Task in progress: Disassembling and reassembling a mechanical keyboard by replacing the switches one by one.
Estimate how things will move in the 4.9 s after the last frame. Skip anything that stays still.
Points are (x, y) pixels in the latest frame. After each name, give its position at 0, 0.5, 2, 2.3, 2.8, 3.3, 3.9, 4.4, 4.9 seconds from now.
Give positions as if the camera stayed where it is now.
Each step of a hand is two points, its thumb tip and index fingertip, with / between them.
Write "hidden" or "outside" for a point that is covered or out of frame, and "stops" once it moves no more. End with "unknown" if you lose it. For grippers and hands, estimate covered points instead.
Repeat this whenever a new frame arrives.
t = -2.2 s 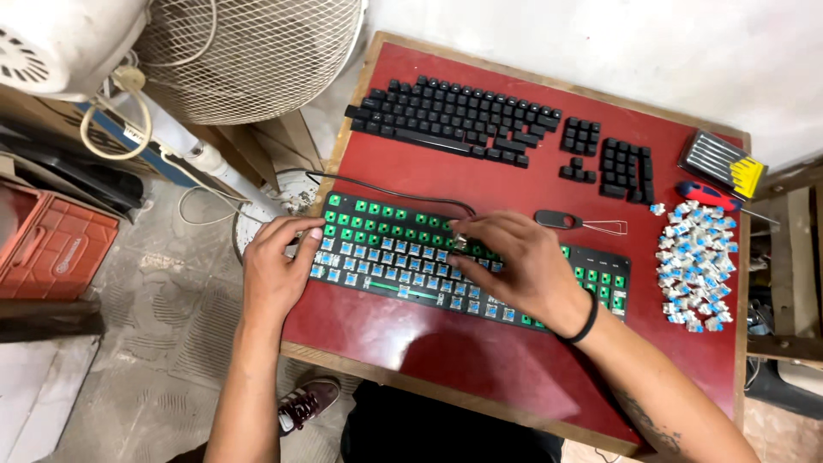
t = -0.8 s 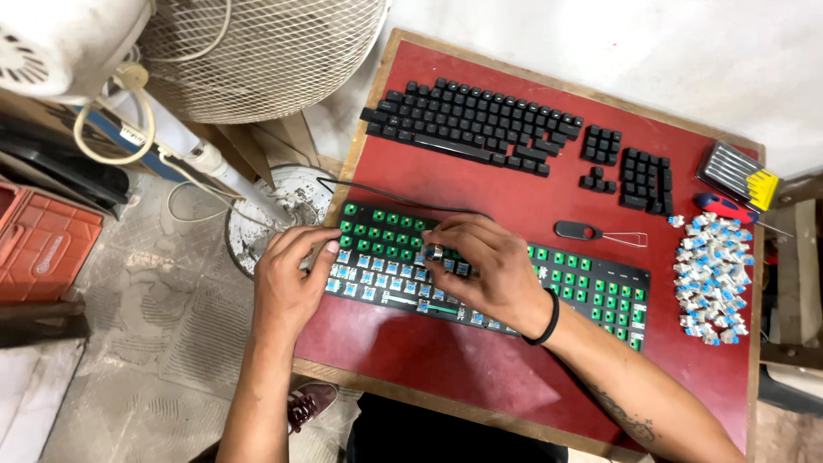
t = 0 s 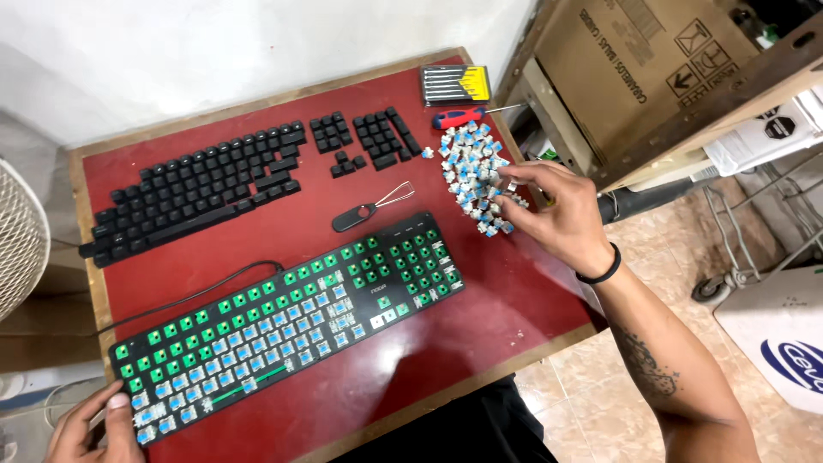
small metal switch puller: (509, 188) (535, 200) (193, 353) (191, 356) (193, 356) (224, 327) (503, 208) (531, 220) (536, 215)
blue and white key switch: hidden hidden (195, 355) (195, 355) (193, 357) (221, 330) (492, 211) hidden hidden
left hand: (117, 399)/(114, 382) (116, 394)/(108, 387) (94, 405)/(99, 390) (92, 405)/(96, 390) (92, 407)/(96, 392) (105, 403)/(106, 387) (117, 396)/(114, 382) (117, 390)/(104, 382) (116, 399)/(114, 384)
right hand: (494, 200)/(500, 175) (523, 211)/(527, 189) (198, 363)/(171, 344) (197, 365)/(174, 349) (199, 365)/(176, 354) (224, 338)/(205, 320) (487, 219)/(490, 194) (524, 230)/(524, 208) (520, 229)/(523, 196)

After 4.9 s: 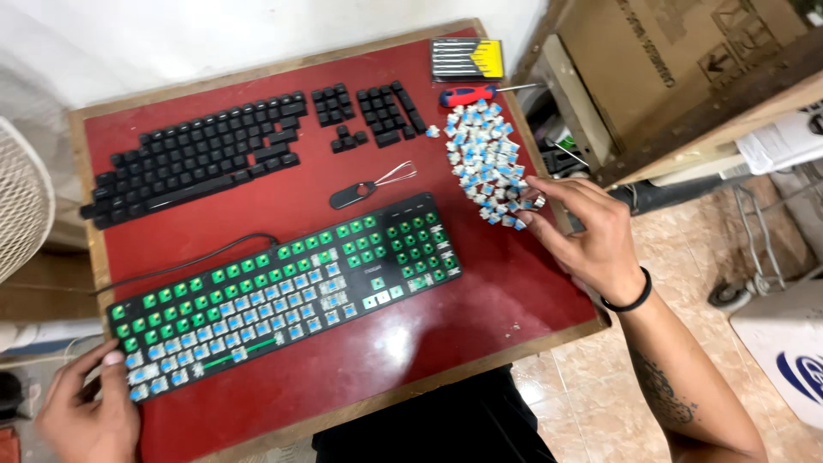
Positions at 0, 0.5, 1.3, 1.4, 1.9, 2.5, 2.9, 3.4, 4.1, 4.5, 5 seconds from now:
small metal switch puller: (539, 202) (336, 271) (202, 311) (203, 312) (201, 310) (361, 244) (524, 206) (552, 201) (342, 261) (221, 306) (221, 307)
blue and white key switch: (213, 313) (213, 313) (213, 313) (213, 313) (208, 309) (353, 247) (513, 210) (529, 213) hidden hidden hidden
left hand: (111, 357)/(109, 342) (108, 357)/(110, 345) (93, 360)/(94, 347) (91, 360)/(93, 347) (89, 359)/(92, 347) (106, 357)/(108, 343) (111, 350)/(109, 340) (112, 351)/(106, 341) (102, 360)/(107, 348) (95, 358)/(99, 346) (93, 357)/(95, 345)
right hand: (520, 215)/(526, 181) (338, 285)/(321, 260) (211, 321)/(182, 306) (210, 321)/(184, 306) (209, 315)/(183, 303) (351, 253)/(346, 233) (513, 215)/(521, 192) (539, 212)/(547, 187) (341, 277)/(322, 251) (231, 314)/(204, 295) (230, 312)/(204, 298)

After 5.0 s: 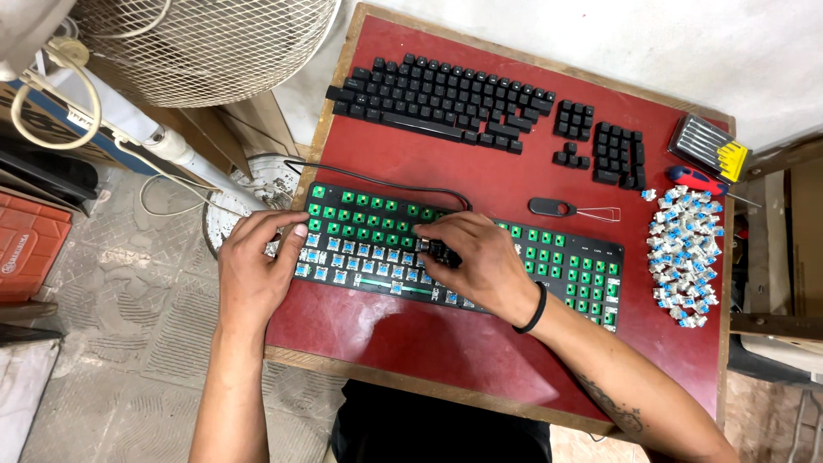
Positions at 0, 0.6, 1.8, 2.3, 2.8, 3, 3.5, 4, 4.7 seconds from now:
small metal switch puller: (423, 246) (495, 256) (779, 353) (592, 313) (457, 258) (442, 250) (447, 247) (558, 261) (734, 338)
blue and white key switch: (420, 246) (479, 255) (692, 335) (692, 335) (692, 335) (692, 335) (692, 335) (692, 335) hidden
blue and white key switch: (436, 249) (436, 249) (436, 249) (436, 249) (436, 249) (436, 249) (440, 246) (535, 257) (703, 330)
left hand: (300, 224)/(307, 215) (305, 226)/(312, 216) (288, 224)/(288, 212) (304, 232)/(312, 220) (304, 230)/(311, 221) (303, 229)/(310, 220) (304, 228)/(311, 220) (302, 227)/(308, 218) (294, 223)/(293, 211)
right hand: (424, 254)/(417, 231) (490, 264)/(492, 242) (747, 353)/(780, 335) (580, 321)/(594, 297) (454, 270)/(452, 242) (443, 262)/(437, 234) (447, 258)/(442, 235) (546, 266)/(554, 246) (713, 337)/(736, 322)

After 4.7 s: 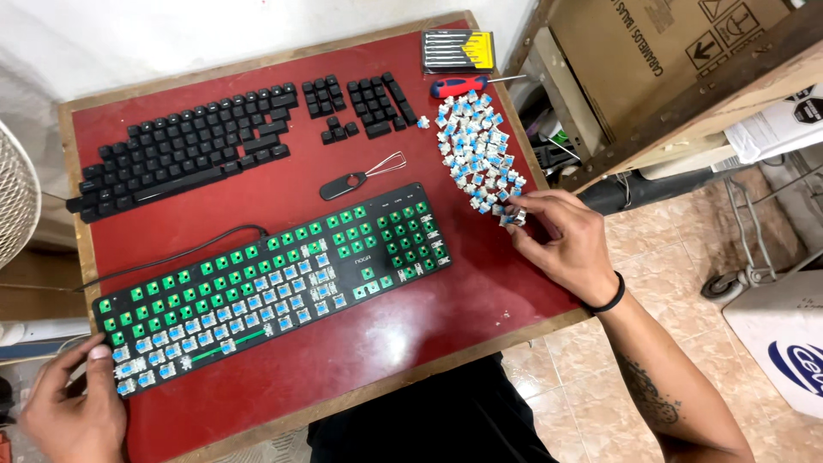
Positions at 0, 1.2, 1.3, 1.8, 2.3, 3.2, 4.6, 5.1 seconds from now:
small metal switch puller: (519, 216) (384, 246) (352, 254) (256, 290) (260, 280) (424, 208) (465, 235) (272, 284)
blue and white key switch: (261, 283) (261, 283) (261, 283) (261, 283) (260, 281) (414, 212) hidden hidden
right hand: (507, 225)/(512, 202) (381, 263)/(371, 237) (354, 268)/(340, 244) (265, 298)/(243, 279) (264, 290)/(249, 272) (417, 221)/(416, 198) (458, 248)/(453, 221) (282, 293)/(262, 274)

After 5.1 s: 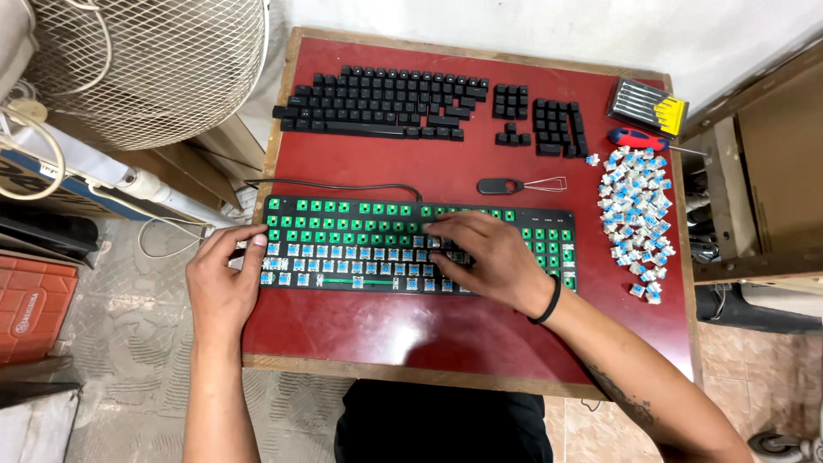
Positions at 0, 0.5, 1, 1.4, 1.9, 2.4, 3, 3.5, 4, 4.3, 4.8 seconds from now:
small metal switch puller: (432, 242) (416, 236) (452, 230) (653, 249) (659, 269) (569, 244) (436, 236) (435, 237) (448, 227) (525, 222) (673, 257)
blue and white key switch: (419, 240) (416, 239) (444, 233) (626, 250) hidden hidden hidden hidden hidden hidden hidden
blue and white key switch: (434, 240) (434, 240) (434, 240) (434, 240) (434, 240) (434, 240) (434, 240) (432, 240) (440, 231) (507, 223) (647, 258)
right hand: (435, 253)/(429, 230) (417, 246)/(410, 226) (448, 238)/(449, 219) (634, 255)/(651, 234) (644, 276)/(661, 256) (555, 256)/(562, 229) (440, 247)/(434, 224) (435, 245)/(430, 225) (443, 236)/(440, 215) (514, 229)/(520, 208) (652, 263)/(671, 243)

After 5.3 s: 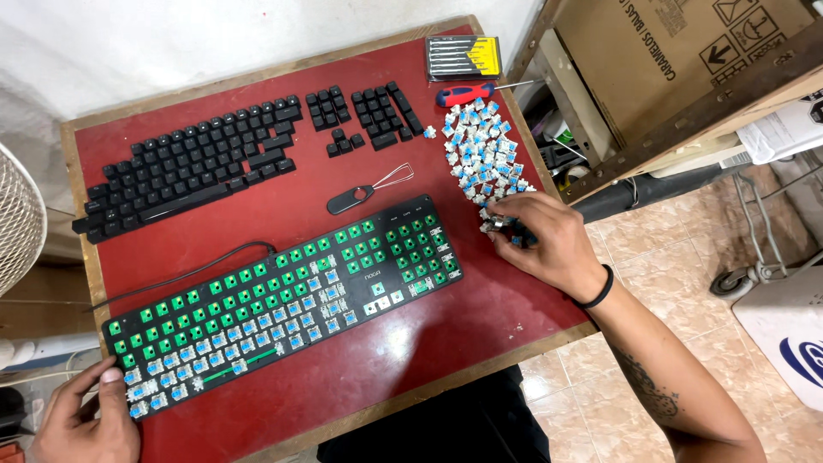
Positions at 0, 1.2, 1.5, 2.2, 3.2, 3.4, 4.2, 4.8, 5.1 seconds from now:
small metal switch puller: (498, 223) (312, 284) (305, 287) (346, 269) (488, 201) (482, 202) (326, 276) (328, 276) (400, 227)
blue and white key switch: (314, 283) (314, 283) (314, 283) (347, 268) hidden hidden hidden hidden hidden
blue and white key switch: (332, 277) (332, 277) (332, 277) (332, 277) (332, 277) (332, 277) (332, 277) (334, 275) (396, 230)
right hand: (488, 232)/(493, 212) (313, 296)/(299, 274) (308, 297)/(295, 279) (345, 276)/(334, 259) (481, 215)/(480, 190) (474, 215)/(472, 189) (334, 284)/(313, 265) (331, 281)/(318, 266) (395, 236)/(388, 217)

